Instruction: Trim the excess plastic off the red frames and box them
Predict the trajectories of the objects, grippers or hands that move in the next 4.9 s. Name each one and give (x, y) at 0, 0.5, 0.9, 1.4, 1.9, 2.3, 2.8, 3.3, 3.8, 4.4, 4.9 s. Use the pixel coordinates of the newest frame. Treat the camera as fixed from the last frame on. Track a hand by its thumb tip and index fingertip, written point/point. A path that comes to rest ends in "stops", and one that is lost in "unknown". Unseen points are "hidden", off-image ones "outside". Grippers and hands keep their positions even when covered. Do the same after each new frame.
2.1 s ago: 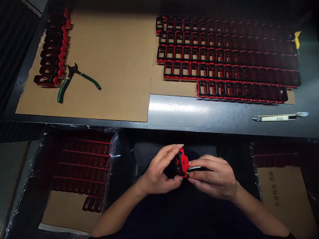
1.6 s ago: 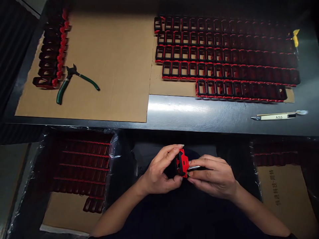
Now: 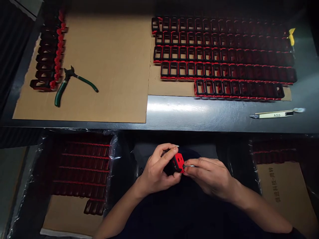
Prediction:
red and black plastic frame: (178, 163) (168, 162) (175, 161) (178, 166) (179, 169) stops
metal nail clipper: (190, 167) (191, 114) stops
left hand: (178, 170)/(178, 148) (174, 176)/(161, 156) (178, 174)/(169, 154) (179, 172)/(178, 164) (178, 173)/(178, 171) (179, 175)/(179, 172) (178, 176)/(179, 174) (179, 176)/(179, 173) (179, 177)/(180, 174) (179, 178)/(180, 173) (181, 180)/(179, 165)
right hand: (190, 172)/(185, 172) (190, 119)/(192, 114) (183, 162)/(176, 155) (178, 163)/(174, 165) (182, 165)/(185, 175) (184, 167)/(186, 176) (181, 167)/(182, 176) (182, 168)/(182, 176) (183, 169)/(183, 178) (186, 170)/(185, 180) (185, 169)/(177, 173)

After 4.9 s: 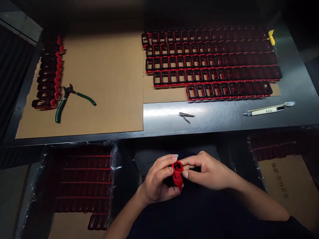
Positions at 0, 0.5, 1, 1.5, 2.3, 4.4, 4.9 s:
red and black plastic frame: (178, 175) (170, 165) (173, 166) (175, 165) (173, 162) hidden hidden
red and black plastic frame: (260, 89) (260, 89) (260, 89) (260, 89) (260, 89) (260, 89) (229, 118)
left hand: (181, 183)/(176, 169) (176, 182)/(165, 152) (179, 181)/(163, 149) (181, 177)/(162, 148) (177, 169)/(170, 148) unknown
right hand: (184, 172)/(176, 177) (178, 166)/(172, 162) (183, 161)/(173, 158) (178, 180)/(172, 166) (179, 165)/(170, 162) (235, 97)/(230, 98) (256, 99)/(252, 91)

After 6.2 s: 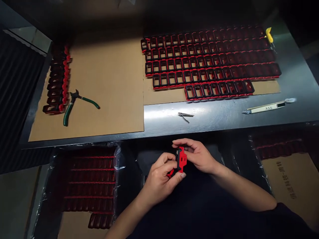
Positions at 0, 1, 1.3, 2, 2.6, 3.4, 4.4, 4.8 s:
red and black plastic frame: (181, 159) (180, 159) (180, 156) (178, 158) (176, 155) (17, 122) (53, 116) (53, 116)
red and black plastic frame: (171, 173) (171, 171) (169, 170) (170, 169) (164, 168) hidden (186, 159) (182, 161)
left hand: (183, 171)/(183, 171) (181, 170)/(183, 169) (179, 172)/(183, 162) (181, 170)/(180, 172) (177, 166)/(180, 161) (48, 115)/(42, 117) (184, 169)/(181, 169) (181, 171)/(177, 169)
right hand: (178, 152)/(174, 144) (184, 159)/(178, 154) (182, 160)/(181, 158) (181, 158)/(180, 157) (178, 150)/(181, 152) (185, 146)/(183, 148) (175, 158)/(176, 151) (187, 153)/(183, 158)

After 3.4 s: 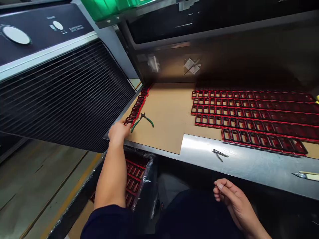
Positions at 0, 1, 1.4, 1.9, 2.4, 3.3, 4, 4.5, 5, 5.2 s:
red and black plastic frame: (125, 125) (137, 126) stops
red and black plastic frame: hidden (218, 197) (214, 197) (215, 200) (211, 195) (211, 195) (216, 199) stops
left hand: (133, 124)/(129, 124) (216, 207)/(213, 205) (212, 208)/(209, 204) (212, 213)/(210, 206) (213, 208)/(207, 185) (208, 205)/(206, 173) (214, 215)/(203, 170) (213, 210)/(208, 174) (218, 214)/(207, 174) (215, 213)/(215, 177)
right hand: (219, 183)/(215, 185) (209, 191)/(209, 184) (221, 191)/(216, 196) (217, 198)/(213, 199) (215, 202)/(210, 202) (222, 193)/(216, 189) (222, 194)/(214, 197) (222, 200)/(215, 194) (218, 201)/(217, 198) (216, 200)/(215, 199)

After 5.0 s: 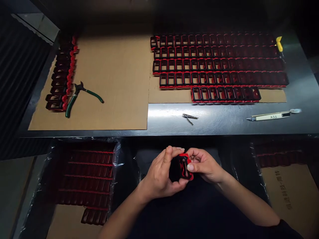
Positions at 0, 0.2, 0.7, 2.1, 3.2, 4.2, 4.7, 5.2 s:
metal nail clipper: (189, 118) (189, 118) (194, 127) (197, 171) (191, 120) stops
red and black plastic frame: (185, 167) (184, 166) (179, 165) (184, 167) (170, 168) (180, 175) (181, 175) (180, 178)
left hand: (187, 176)/(172, 147) (185, 174)/(182, 146) (184, 181)/(177, 147) (190, 186)/(186, 151) (180, 183)/(164, 160) (182, 178)/(180, 173) (184, 179)/(182, 174) (186, 188)/(178, 171)
right hand: (186, 167)/(186, 162) (184, 167)/(184, 163) (194, 131)/(194, 126) (194, 182)/(192, 179) (190, 125)/(192, 123) (182, 171)/(184, 179) (186, 174)/(186, 182) (189, 172)/(180, 178)

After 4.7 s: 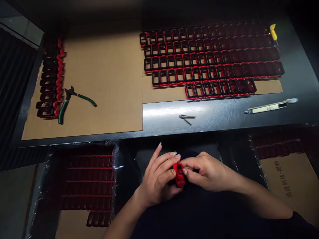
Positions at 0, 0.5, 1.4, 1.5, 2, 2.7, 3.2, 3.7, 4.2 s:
red and black plastic frame: (179, 175) (178, 177) (172, 169) (172, 169) (173, 167) (173, 164) (172, 162) stops
left hand: (183, 177)/(179, 173) (185, 187)/(175, 171) (181, 187)/(169, 153) (181, 187)/(170, 154) (183, 190)/(171, 152) (181, 178)/(166, 148) (182, 178)/(167, 147) (183, 173)/(169, 146) (184, 171)/(172, 146)
right hand: (184, 173)/(184, 180) (187, 170)/(179, 177) (176, 181)/(173, 169) (176, 181)/(174, 168) (176, 177)/(176, 168) (178, 167)/(172, 161) (177, 165)/(172, 161) (176, 169)/(175, 157) (185, 150)/(181, 152)

